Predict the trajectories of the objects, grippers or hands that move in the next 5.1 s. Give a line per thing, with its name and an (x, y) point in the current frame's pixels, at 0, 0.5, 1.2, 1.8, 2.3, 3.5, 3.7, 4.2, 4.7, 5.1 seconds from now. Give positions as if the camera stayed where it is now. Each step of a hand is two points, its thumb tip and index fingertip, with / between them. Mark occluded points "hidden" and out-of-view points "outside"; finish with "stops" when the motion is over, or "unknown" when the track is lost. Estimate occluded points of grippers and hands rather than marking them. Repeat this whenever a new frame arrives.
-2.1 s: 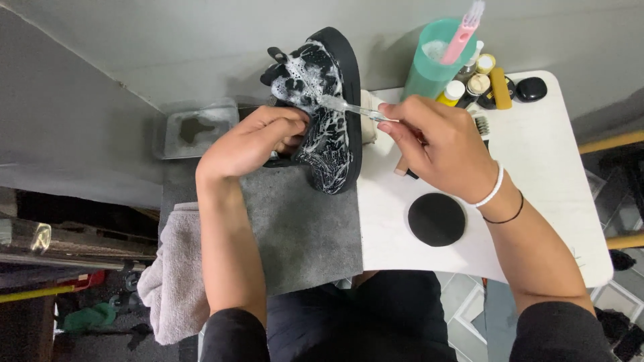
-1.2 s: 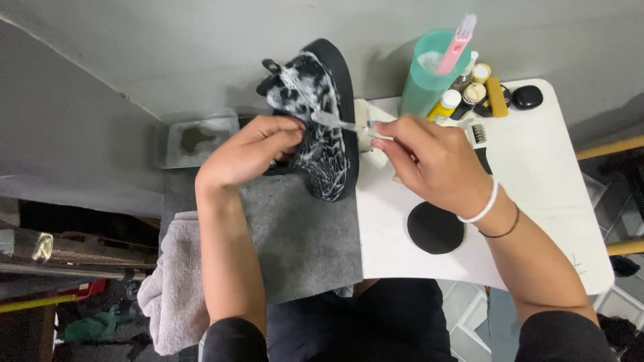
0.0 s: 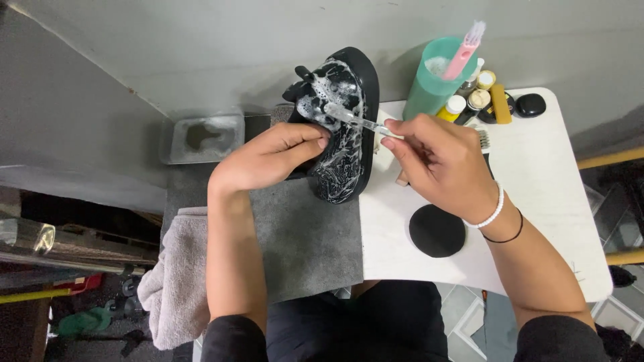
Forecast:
black sneaker: (340, 125) (349, 128) (336, 124) (335, 120) (333, 119) (331, 116) (328, 115) (326, 120) (319, 138) (288, 153)
clear toothbrush: (370, 125) (380, 118) (380, 141) (366, 147) (354, 161) (370, 179) (364, 188) (355, 186) (364, 222) (366, 265)
left hand: (316, 141)/(319, 167) (320, 149)/(329, 171) (320, 141)/(292, 160) (319, 139)/(297, 160) (319, 137)/(293, 155) (317, 129)/(294, 150) (316, 128)/(292, 147) (299, 132)/(330, 133) (301, 168)/(326, 156) (291, 210)/(301, 188)
right hand: (394, 135)/(392, 133) (405, 129)/(403, 126) (404, 148)/(408, 145) (391, 150)/(391, 145) (375, 161)/(374, 155) (383, 180)/(395, 178) (377, 188)/(397, 190) (370, 189)/(371, 193) (371, 235)/(371, 230) (377, 275)/(375, 270)

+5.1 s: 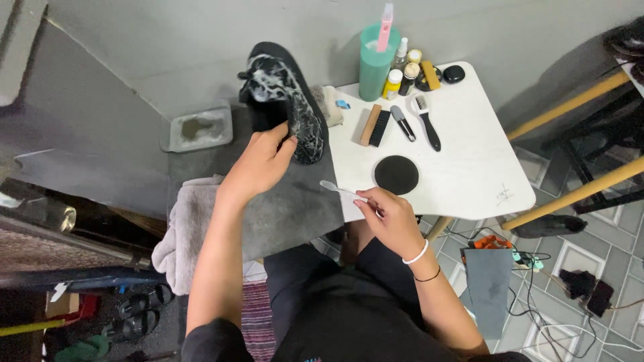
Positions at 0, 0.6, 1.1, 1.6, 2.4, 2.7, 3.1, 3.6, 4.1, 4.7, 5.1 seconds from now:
black sneaker: (287, 101) (276, 112) (278, 132) (306, 151) (303, 146) (306, 148) (303, 142) (305, 147) (306, 153) (305, 147) (305, 146)
clear toothbrush: (350, 194) (357, 197) (362, 172) (355, 148) (352, 155) (344, 162) (352, 164) (334, 160) (333, 158) (323, 164) (322, 174)
left hand: (291, 143)/(297, 133) (313, 176)/(289, 131) (278, 137)/(246, 132) (298, 149)/(278, 161) (297, 140)/(284, 148) (292, 143)/(280, 153) (286, 138)/(288, 150) (294, 144)/(290, 151) (293, 154)/(293, 154) (287, 139)/(281, 157) (288, 139)/(285, 153)
right hand: (359, 201)/(358, 197) (366, 204)/(364, 200) (370, 182)/(369, 177) (364, 159)/(360, 152) (359, 167)/(355, 168) (356, 171)/(354, 173) (356, 175)/(354, 177) (344, 171)/(339, 171) (344, 166)/(340, 171) (332, 174)/(330, 181) (331, 184)/(329, 189)

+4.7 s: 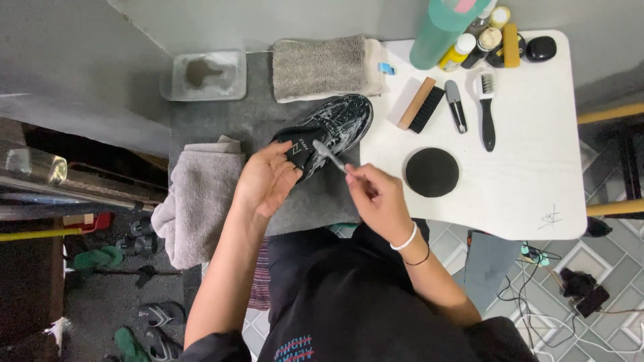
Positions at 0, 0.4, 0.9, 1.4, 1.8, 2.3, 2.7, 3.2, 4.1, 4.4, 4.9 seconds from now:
clear toothbrush: (339, 164) (337, 172) (339, 156) (339, 164) (343, 158) (347, 154) (344, 159) (337, 162) (344, 146) (345, 146) (339, 153)
left hand: (297, 135)/(289, 144) (298, 137)/(293, 141) (303, 140)/(291, 142) (298, 153)/(298, 140) (286, 158)/(302, 142) (294, 162)/(306, 154) (294, 155)/(314, 147) (291, 154)/(309, 146) (289, 129)/(304, 138) (301, 142)/(294, 146) (289, 140)/(303, 136)
right hand: (348, 177)/(346, 186) (346, 185)/(343, 191) (351, 169)/(347, 174) (350, 175)/(348, 180) (354, 170)/(350, 175) (358, 167)/(356, 171) (351, 172)/(350, 176) (351, 172)/(351, 180) (358, 157)/(354, 160) (358, 160)/(352, 162) (353, 165)/(347, 171)

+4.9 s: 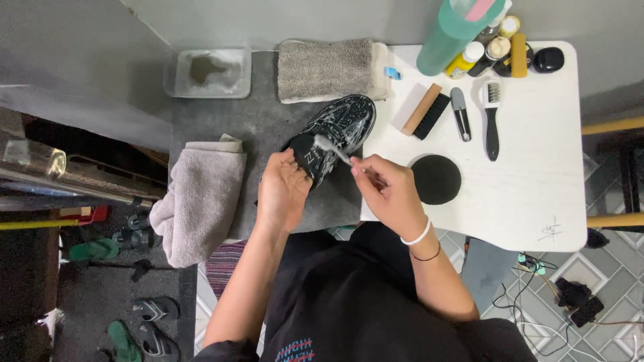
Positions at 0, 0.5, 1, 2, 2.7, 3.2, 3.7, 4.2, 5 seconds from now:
black sneaker: (325, 142) (323, 141) (312, 150) (311, 151) (314, 147) (327, 139) stops
clear toothbrush: (343, 157) (342, 162) (292, 84) (234, 60) (267, 66) (341, 165) (334, 160) (331, 155) (346, 161)
left hand: (293, 142)/(307, 138) (292, 140)/(301, 140) (294, 137)/(300, 135) (291, 151)/(306, 138) (290, 135)/(297, 137) (296, 134)/(304, 134) (295, 143)/(306, 139) (281, 140)/(314, 129) (276, 133)/(315, 132)
right hand: (356, 169)/(351, 175) (352, 173)/(349, 180) (309, 91)/(297, 87) (242, 56)/(243, 65) (282, 79)/(278, 76) (352, 177)/(346, 180) (348, 175)/(345, 179) (341, 169)/(338, 174) (357, 175)/(353, 185)

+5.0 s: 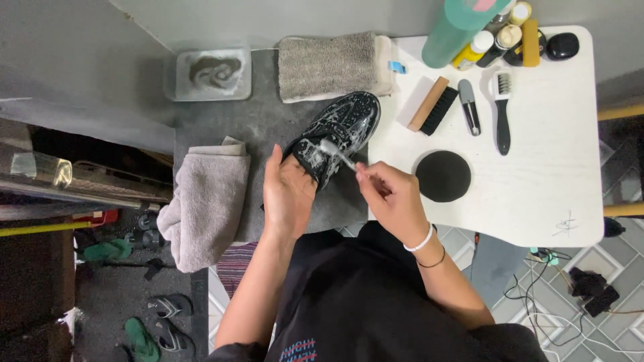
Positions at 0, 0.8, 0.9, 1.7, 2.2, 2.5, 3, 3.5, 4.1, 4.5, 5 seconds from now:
clear toothbrush: (349, 162) (347, 155) (356, 146) (337, 163) (342, 153) (337, 172) (350, 168) (362, 153) (351, 168) (347, 176) (350, 153)
left hand: (276, 138)/(316, 133) (299, 134)/(301, 147) (297, 139)/(304, 144) (279, 133)/(317, 130) (269, 132)/(316, 132) (268, 133)/(319, 126) (259, 136)/(314, 125) (253, 144)/(313, 127) (271, 141)/(318, 127) (301, 150)/(319, 134) (304, 156)/(313, 140)
right hand: (361, 175)/(357, 186) (365, 165)/(365, 175) (366, 159)/(366, 166) (346, 178)/(348, 182) (351, 166)/(350, 171) (348, 182)/(349, 190) (359, 179)/(360, 187) (370, 164)/(366, 174) (361, 177)/(365, 187) (359, 184)/(358, 193) (361, 164)/(359, 172)

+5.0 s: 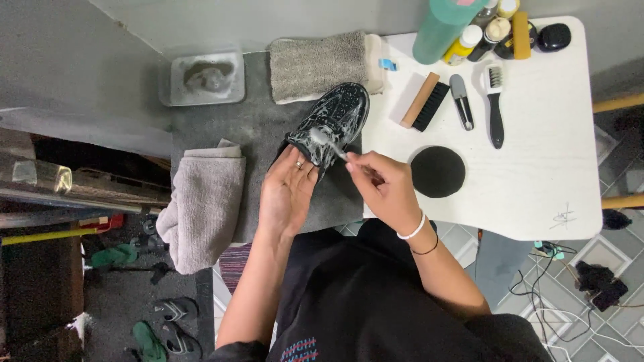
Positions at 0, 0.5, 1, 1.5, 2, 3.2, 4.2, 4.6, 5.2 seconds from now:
black sneaker: (321, 133) (320, 134) (322, 132) (323, 133) (322, 134) (322, 134) (322, 134) (322, 135) (325, 156)
clear toothbrush: (340, 152) (331, 166) (351, 161) (348, 152) (334, 152) (345, 139) (363, 145) (368, 146) (365, 166)
left hand: (296, 156)/(305, 140) (297, 153)/(307, 137) (294, 149)/(307, 136) (302, 153)/(310, 136) (302, 157)/(305, 137) (307, 163)/(309, 136) (306, 158)/(309, 136) (307, 164)/(309, 142) (342, 193)/(336, 165)
right hand: (350, 162)/(349, 171) (344, 173)/(347, 180) (361, 172)/(357, 179) (356, 164)/(354, 172) (348, 160)/(347, 169) (357, 150)/(359, 155) (374, 157)/(371, 162) (376, 164)/(373, 165) (388, 178)/(382, 182)

